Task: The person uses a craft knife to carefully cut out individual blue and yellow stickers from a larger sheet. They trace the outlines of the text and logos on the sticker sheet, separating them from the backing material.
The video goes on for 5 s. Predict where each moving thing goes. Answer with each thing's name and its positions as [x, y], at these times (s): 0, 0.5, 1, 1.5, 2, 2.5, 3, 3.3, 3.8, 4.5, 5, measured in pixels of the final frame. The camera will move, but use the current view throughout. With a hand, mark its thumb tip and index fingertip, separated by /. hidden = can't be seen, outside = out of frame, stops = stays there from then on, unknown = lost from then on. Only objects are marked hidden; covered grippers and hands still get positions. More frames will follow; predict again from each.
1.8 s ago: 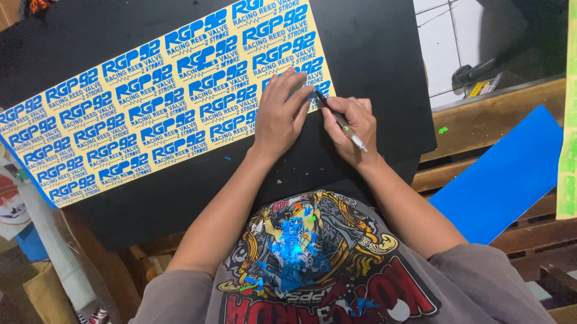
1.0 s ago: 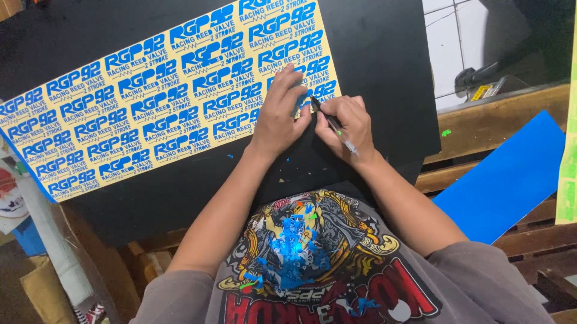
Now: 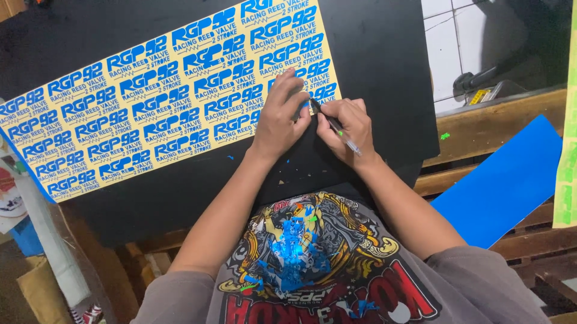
pen-style craft knife: [335, 127] [351, 124] [335, 126] [345, 131] [312, 132] [311, 132] [313, 132] [311, 130] [313, 139] stops
left hand: [308, 104]/[309, 97] [294, 87]/[292, 87] [306, 105]/[307, 92] [279, 94]/[277, 92] [281, 110]/[279, 99] [281, 110]/[283, 102] [279, 110]/[275, 105] [282, 112]/[280, 103] [275, 114]/[271, 108] [279, 120]/[280, 112] [271, 119]/[271, 117]
right hand: [318, 115]/[320, 112] [331, 112]/[333, 105] [319, 115]/[320, 109] [324, 118]/[325, 111] [294, 121]/[296, 117] [292, 121]/[292, 116] [294, 123]/[295, 118] [293, 122]/[292, 115] [292, 129]/[295, 120] [290, 130]/[290, 127] [292, 132]/[293, 126]

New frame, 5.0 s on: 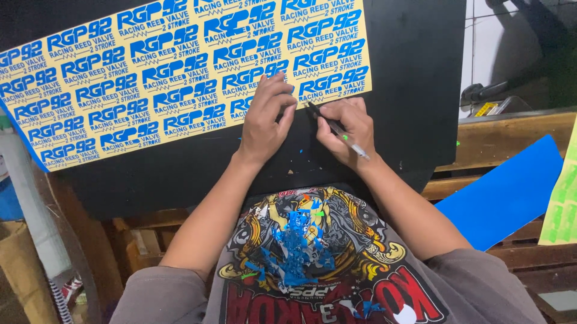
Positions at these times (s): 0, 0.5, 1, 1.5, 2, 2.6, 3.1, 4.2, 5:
pen-style craft knife: [338, 131] [332, 131] [373, 124] [370, 125] [367, 128] [366, 127] [366, 127] [359, 126] [384, 132]
left hand: [295, 104]/[296, 101] [299, 106]/[299, 100] [283, 93]/[282, 92] [333, 95]/[338, 89] [335, 96]/[342, 89] [330, 99]/[332, 93] [335, 99]/[341, 89] [327, 97]/[330, 93] [353, 94]/[359, 86]
right hand: [318, 119]/[320, 112] [312, 118]/[313, 112] [351, 109]/[354, 104] [355, 111]/[357, 107] [353, 111]/[356, 111] [352, 113]/[356, 111] [351, 112]/[356, 109] [340, 114]/[345, 110] [372, 115]/[375, 116]

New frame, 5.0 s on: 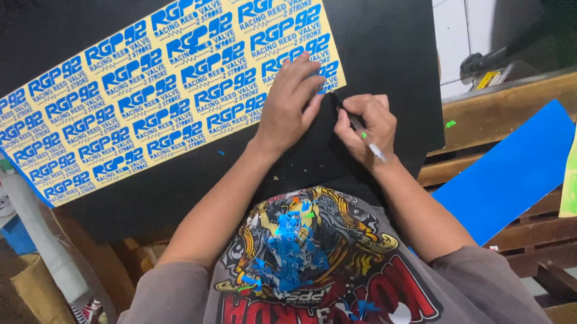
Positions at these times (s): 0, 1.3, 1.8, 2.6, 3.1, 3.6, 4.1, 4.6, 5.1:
left hand: [321, 92]/[325, 83] [323, 95]/[328, 86] [315, 91]/[316, 87] [323, 96]/[325, 89] [316, 92]/[318, 85] [317, 92]/[320, 86] [317, 97]/[319, 93] [320, 96]/[321, 93] [263, 66]/[266, 65]
right hand: [343, 111]/[346, 112] [343, 109]/[344, 111] [343, 109]/[346, 108] [342, 108]/[342, 106] [337, 107]/[339, 105] [336, 109]/[337, 103] [338, 109]/[342, 109] [338, 112]/[340, 110] [348, 107]/[352, 97]

